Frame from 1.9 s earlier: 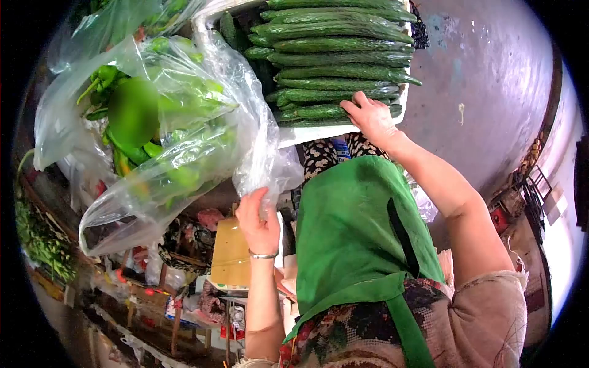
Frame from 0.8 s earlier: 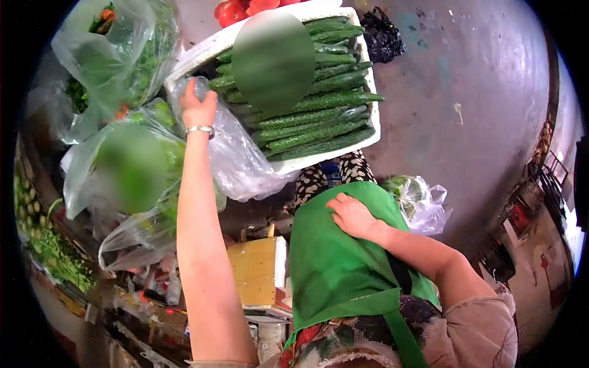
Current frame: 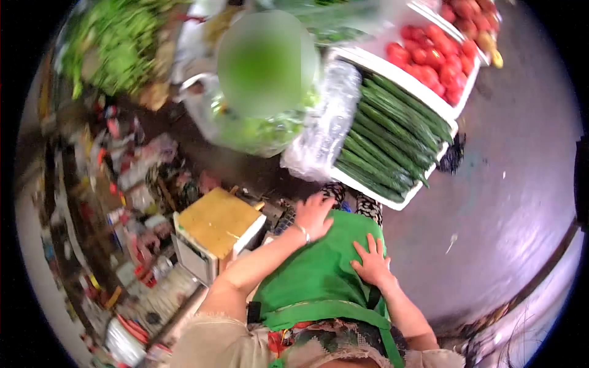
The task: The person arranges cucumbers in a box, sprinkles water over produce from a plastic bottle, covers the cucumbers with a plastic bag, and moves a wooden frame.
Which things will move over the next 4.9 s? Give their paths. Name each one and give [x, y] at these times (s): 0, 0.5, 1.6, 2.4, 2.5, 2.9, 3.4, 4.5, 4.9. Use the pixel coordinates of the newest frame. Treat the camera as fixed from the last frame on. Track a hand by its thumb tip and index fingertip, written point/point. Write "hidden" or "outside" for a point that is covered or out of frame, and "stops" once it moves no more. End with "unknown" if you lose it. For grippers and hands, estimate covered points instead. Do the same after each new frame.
left hand: [327, 221]/[328, 198] [301, 277]/[295, 256] [229, 256]/[228, 246] [284, 274]/[273, 253] [297, 277]/[285, 257] [334, 298]/[322, 279] [342, 311]/[335, 292] [338, 300]/[330, 288] [339, 303]/[338, 290]
right hand: [352, 266]/[356, 245] [366, 269]/[363, 250] [298, 227]/[300, 229] [361, 249]/[364, 244] [381, 250]/[381, 245] [415, 234]/[415, 228] [389, 239]/[391, 230] [405, 237]/[403, 242] [346, 224]/[351, 224]

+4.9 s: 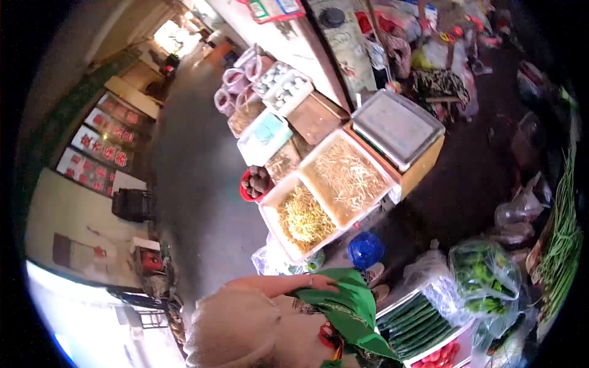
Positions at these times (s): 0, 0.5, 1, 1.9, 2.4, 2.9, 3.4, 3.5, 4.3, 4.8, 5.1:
left hand: [335, 293]/[339, 285] [311, 288]/[310, 284] [344, 299]/[354, 290] [319, 267]/[327, 267] [346, 232]/[347, 231] [433, 199]/[431, 198] [480, 155]/[478, 145] [478, 145]/[476, 138] [478, 81]/[469, 87] [498, 82]/[487, 85] [497, 81]/[485, 82]
right hand: [396, 306]/[391, 306] [404, 321]/[401, 320] [388, 361]/[387, 358] [411, 353]/[413, 348] [445, 313]/[446, 307] [495, 257]/[494, 249] [520, 208]/[517, 205] [522, 193]/[519, 191] [530, 121]/[531, 123] [533, 125]/[538, 127] [531, 127]/[535, 130]

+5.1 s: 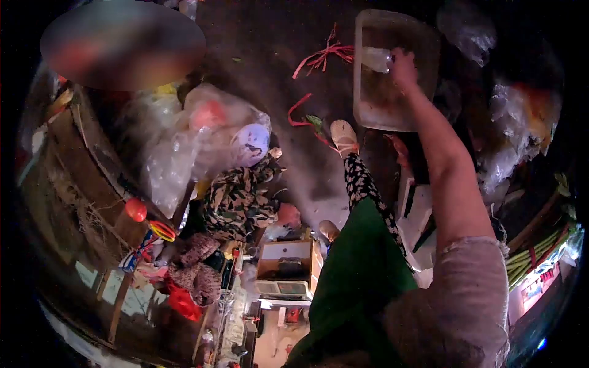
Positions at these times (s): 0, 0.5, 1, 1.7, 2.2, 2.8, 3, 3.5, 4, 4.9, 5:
clear plastic bottle with dark cap: [375, 60] [385, 137] [342, 353] [398, 357] [383, 337] [342, 335] [339, 336] [358, 319] [372, 308] [374, 300] [378, 300]
left hand: [304, 301]/[291, 292] [283, 294]/[264, 274] outside/[366, 367] outside [394, 355]/[397, 348] [356, 347]/[361, 337] [359, 340]/[361, 333] [370, 325]/[366, 319] [388, 311]/[388, 306] [377, 313]/[377, 309] [377, 312]/[376, 308]
right hand: [385, 67]/[395, 54] [390, 169]/[401, 159] outside outside/[392, 361] [368, 354]/[372, 345] [340, 352]/[341, 344] [340, 351]/[340, 343] [362, 330]/[362, 327] [375, 319]/[375, 316] [377, 309]/[379, 306] [380, 308]/[382, 305]

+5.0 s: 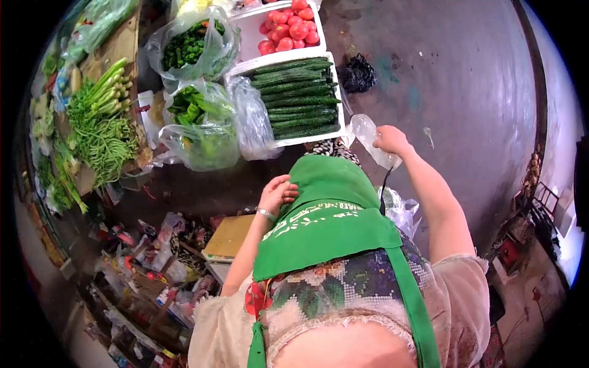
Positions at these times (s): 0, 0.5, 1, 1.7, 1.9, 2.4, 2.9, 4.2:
clear plastic bottle with dark cap: [373, 141] [367, 96] [380, 102] [387, 129] [392, 117] [376, 83] [320, 100] [354, 97]
left hand: [286, 182]/[287, 177] [300, 186]/[300, 181] [358, 196]/[356, 190] [383, 222]/[380, 215] [383, 225]/[380, 218] [390, 200]/[386, 195] [399, 187]/[395, 182] [397, 178]/[393, 173]
right hand: [376, 145]/[378, 135] [372, 95]/[371, 92] [383, 105]/[379, 99] [392, 130]/[385, 122] [395, 119]/[390, 109] [376, 83]/[373, 78] [325, 102]/[324, 100] [364, 97]/[357, 94]

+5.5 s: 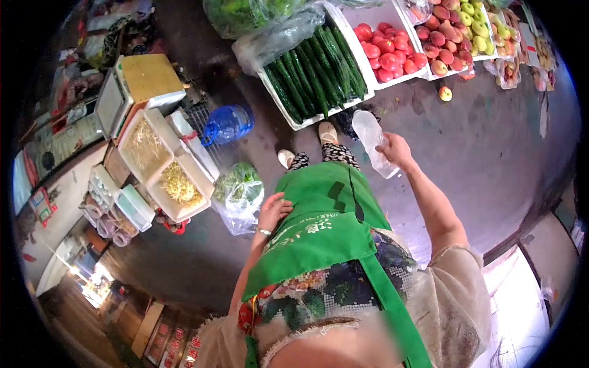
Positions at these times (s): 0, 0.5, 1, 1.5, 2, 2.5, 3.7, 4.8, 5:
clear plastic bottle with dark cap: [375, 144] [353, 80] [351, 101] [367, 163] [391, 166] [468, 119] [489, 102] [485, 136] [480, 138]
left hand: [281, 202]/[283, 194] [281, 204]/[283, 198] [282, 205]/[283, 199] [280, 195]/[282, 188] [279, 187]/[281, 180] [280, 190]/[281, 182] [280, 195]/[283, 188] stops
right hand: [377, 146]/[381, 139] [355, 82]/[355, 81] [357, 105]/[355, 103] [368, 169]/[369, 163] [394, 168]/[398, 160] [474, 124]/[473, 117] [497, 110]/[495, 102] [493, 142]/[492, 134] [489, 143]/[489, 135]

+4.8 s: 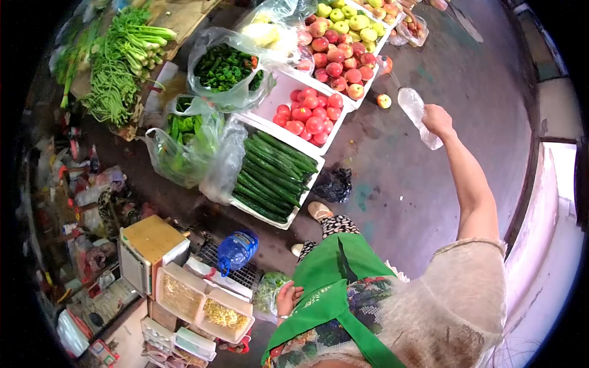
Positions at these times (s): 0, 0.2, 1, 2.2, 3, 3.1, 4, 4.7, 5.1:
clear plastic bottle with dark cap: [420, 118] [418, 123] [404, 124] [391, 92] [409, 124] [401, 128] [204, 243] [209, 255] [201, 234]
left hand: [293, 287]/[293, 281] [293, 287]/[293, 281] [294, 290]/[293, 283] [295, 293]/[295, 287] [292, 290]/[291, 281] [291, 286]/[291, 277] [212, 251]/[203, 235] [218, 262]/[205, 238] [214, 248]/[193, 219]
right hand: [429, 116]/[424, 109] [428, 119]/[424, 112] [413, 121]/[409, 117] [400, 87]/[397, 84] [416, 125]/[416, 119] [407, 136]/[409, 128] [229, 265]/[214, 246] [213, 263]/[204, 243] [200, 245]/[192, 226]

